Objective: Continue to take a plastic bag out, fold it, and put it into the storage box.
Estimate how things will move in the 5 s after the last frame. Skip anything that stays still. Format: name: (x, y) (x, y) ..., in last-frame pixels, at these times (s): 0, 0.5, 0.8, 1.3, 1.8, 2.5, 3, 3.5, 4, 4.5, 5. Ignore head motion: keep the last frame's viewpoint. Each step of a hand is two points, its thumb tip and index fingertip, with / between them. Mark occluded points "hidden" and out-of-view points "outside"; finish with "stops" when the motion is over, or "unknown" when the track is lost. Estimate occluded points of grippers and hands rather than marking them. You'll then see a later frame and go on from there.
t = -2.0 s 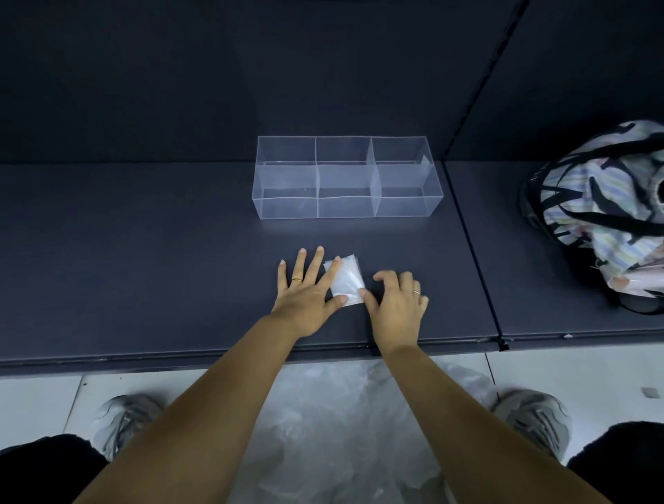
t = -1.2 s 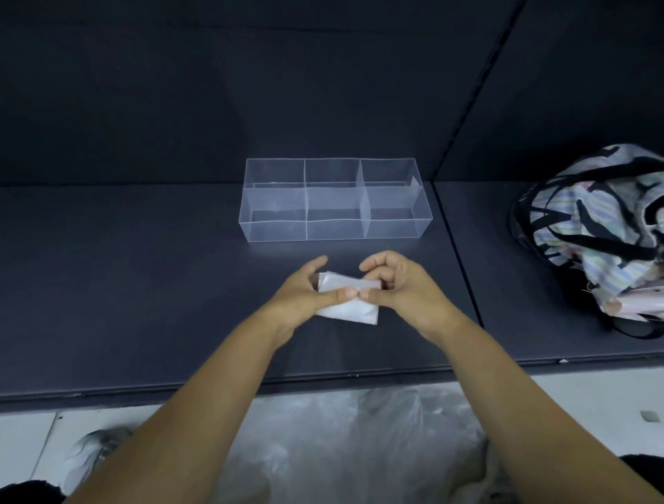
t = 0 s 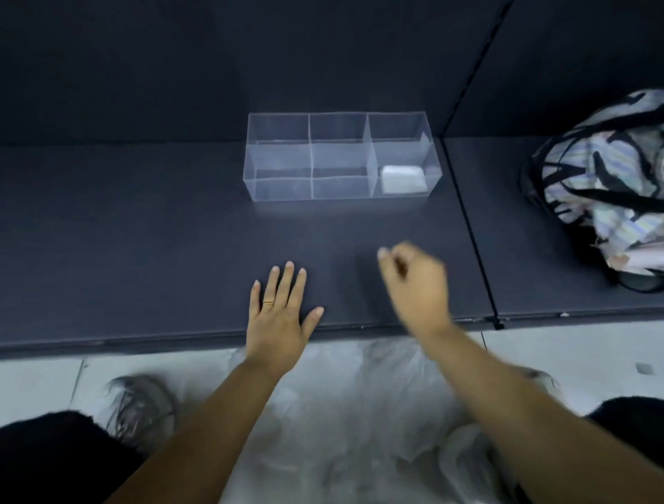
translucent plastic bag: hidden (329, 372) (354, 366) (352, 351) (343, 327) (373, 378) (350, 378) (366, 398) (405, 378) (393, 397) (389, 413)
left hand: (320, 306)/(298, 268) (310, 318)/(294, 290) (380, 373)/(374, 327) (306, 306)/(324, 328) (234, 303)/(251, 321) (343, 368)/(334, 291) (255, 298)/(267, 316) (251, 317)/(242, 263) (373, 406)/(370, 325) (306, 334)/(317, 337) (296, 321)/(301, 321)
right hand: (384, 248)/(394, 271) (334, 352)/(348, 373) (396, 277)/(392, 311) (470, 308)/(420, 291) (440, 319)/(437, 319) (500, 293)/(434, 300) (426, 347)/(421, 328) (458, 306)/(437, 320) (466, 309)/(426, 314) (482, 311)/(464, 329) (476, 339)/(468, 335)

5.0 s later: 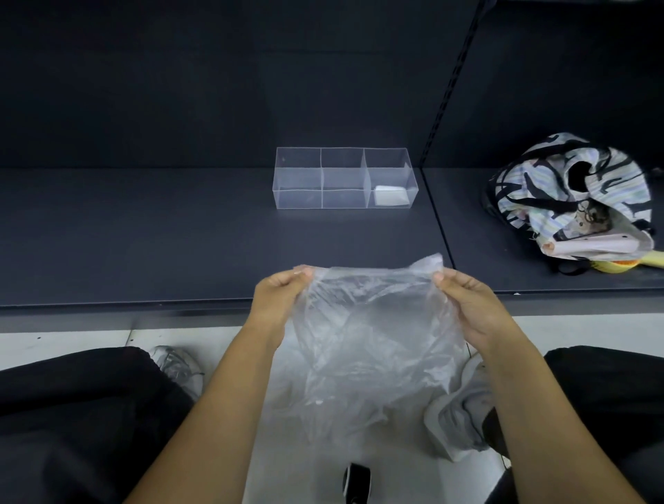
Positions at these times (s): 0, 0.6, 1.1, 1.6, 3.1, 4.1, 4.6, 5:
translucent plastic bag: (376, 330) (375, 323) (345, 301) (324, 278) (352, 260) (339, 263) (332, 269) (342, 264)
left hand: (312, 270)/(315, 272) (368, 264)/(363, 253) (315, 243)/(313, 238) (287, 231)/(285, 227) (322, 290)/(318, 300) (284, 253)/(288, 252) (317, 250)/(304, 225) (313, 239)/(292, 218)
right hand: (431, 275)/(427, 274) (387, 271)/(387, 271) (400, 275)/(401, 271) (350, 260)/(348, 254) (423, 297)/(413, 316) (403, 255)/(412, 241) (342, 243)/(358, 222) (407, 235)/(423, 220)

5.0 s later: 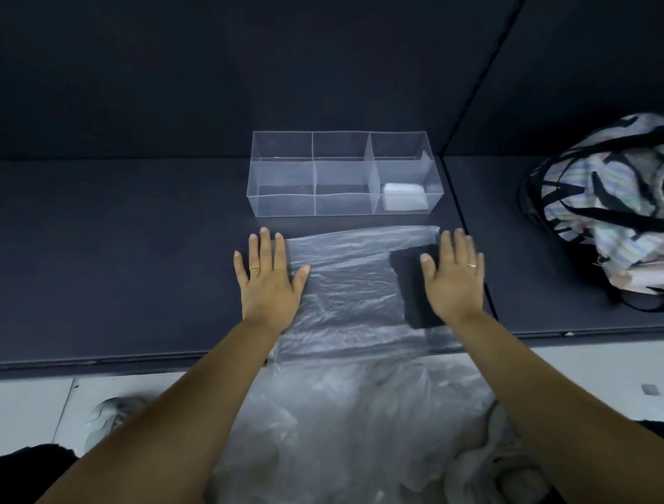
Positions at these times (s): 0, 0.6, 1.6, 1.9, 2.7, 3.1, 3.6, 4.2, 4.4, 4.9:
translucent plastic bag: (342, 294) (341, 296) (343, 285) (348, 293) (318, 299) (319, 278) stops
left hand: (304, 264)/(275, 233) (294, 276)/(274, 241) (318, 336)/(300, 293) (317, 335)/(295, 293) (262, 338)/(261, 339) (250, 269)/(247, 272) (247, 252)/(248, 252) (289, 295)/(274, 253) (298, 298)/(276, 253) (335, 318)/(322, 273)
right hand: (428, 255)/(448, 233) (435, 228)/(433, 233) (335, 326)/(350, 289) (479, 316)/(506, 288) (436, 333)/(442, 342) (427, 250)/(428, 257) (418, 244)/(423, 251) (289, 269)/(296, 241) (351, 267)/(368, 236) (375, 300)/(374, 302)

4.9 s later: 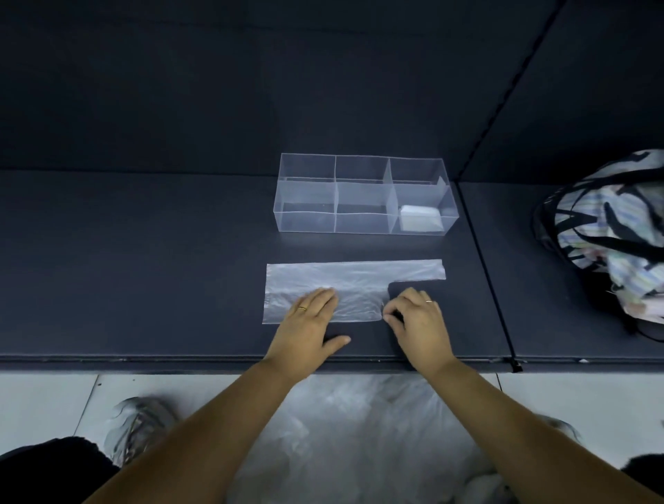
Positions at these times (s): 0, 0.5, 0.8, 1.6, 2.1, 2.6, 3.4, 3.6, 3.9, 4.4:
translucent plastic bag: (337, 290) (353, 307) (355, 307) (363, 306) (365, 306) (362, 305) (357, 325) (360, 315) (352, 322) (358, 328)
left hand: (351, 331)/(340, 287) (326, 340)/(332, 346) (322, 326)/(325, 326) (348, 334)/(332, 295) (348, 338)/(331, 298) (355, 338)/(332, 306) (419, 323)/(426, 312) (385, 307)/(404, 306) (351, 298)/(366, 299) (342, 297)/(341, 282)
right hand: (390, 317)/(389, 318) (370, 361)/(375, 307) (390, 317)/(385, 318) (399, 303)/(405, 296) (419, 321)/(434, 286) (450, 295)/(449, 301) (458, 291)/(447, 301) (414, 291)/(387, 308) (377, 345)/(377, 334) (381, 345)/(380, 338)

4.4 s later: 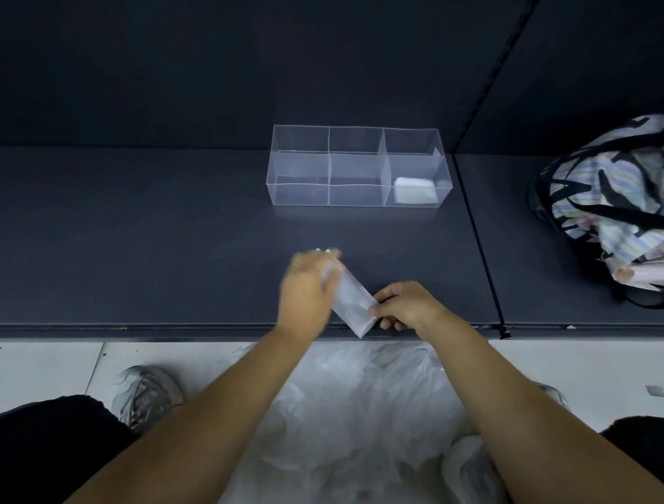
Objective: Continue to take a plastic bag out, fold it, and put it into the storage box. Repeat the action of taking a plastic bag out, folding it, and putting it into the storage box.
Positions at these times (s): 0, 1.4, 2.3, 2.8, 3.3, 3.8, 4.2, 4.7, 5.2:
translucent plastic bag: (350, 296) (329, 274) (332, 272) (335, 279) (418, 181) (412, 188) stops
translucent plastic bag: hidden hidden hidden hidden hidden hidden hidden (406, 396) (387, 329)
left hand: (333, 265)/(333, 251) (296, 261)/(299, 262) (332, 289)/(314, 248) (347, 271)/(307, 236) (355, 190)/(356, 178) (364, 214)/(352, 177) (319, 307)/(298, 274) (334, 312)/(312, 288) (364, 289)/(368, 296)
right hand: (372, 313)/(372, 306) (344, 276)/(343, 277) (359, 272)/(360, 276) (346, 273)/(347, 255) (429, 175)/(434, 179) (428, 179)/(436, 170) (393, 321)/(396, 330) (411, 326)/(421, 351) (451, 267)/(433, 257)

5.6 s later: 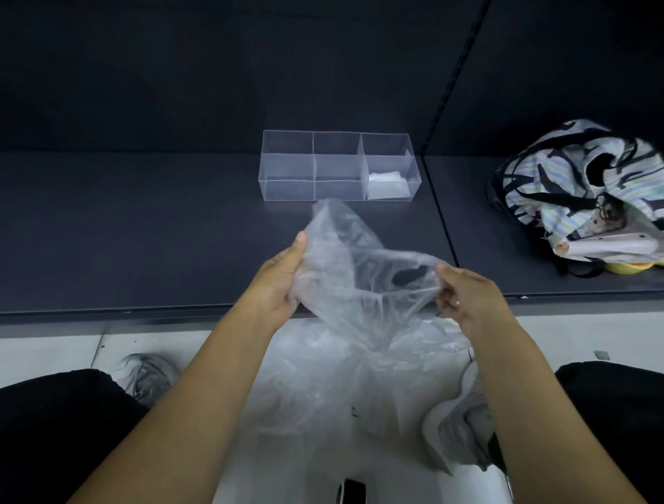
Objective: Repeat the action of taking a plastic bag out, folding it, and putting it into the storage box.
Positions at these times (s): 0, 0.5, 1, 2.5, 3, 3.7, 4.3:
translucent plastic bag: (361, 279) (368, 302) (392, 274) (355, 252) (316, 259) (314, 252) (311, 247)
left hand: (308, 231)/(327, 246) (313, 221)/(339, 238) (336, 274)/(341, 269) (311, 184)/(312, 196) (263, 219)/(264, 222) (260, 212)/(262, 216) (252, 214)/(265, 238)
right hand: (434, 267)/(432, 273) (361, 253)/(351, 248) (439, 224)/(422, 232) (390, 234)/(392, 238) (411, 223)/(406, 250) (402, 229)/(402, 228) (395, 250)/(392, 279)

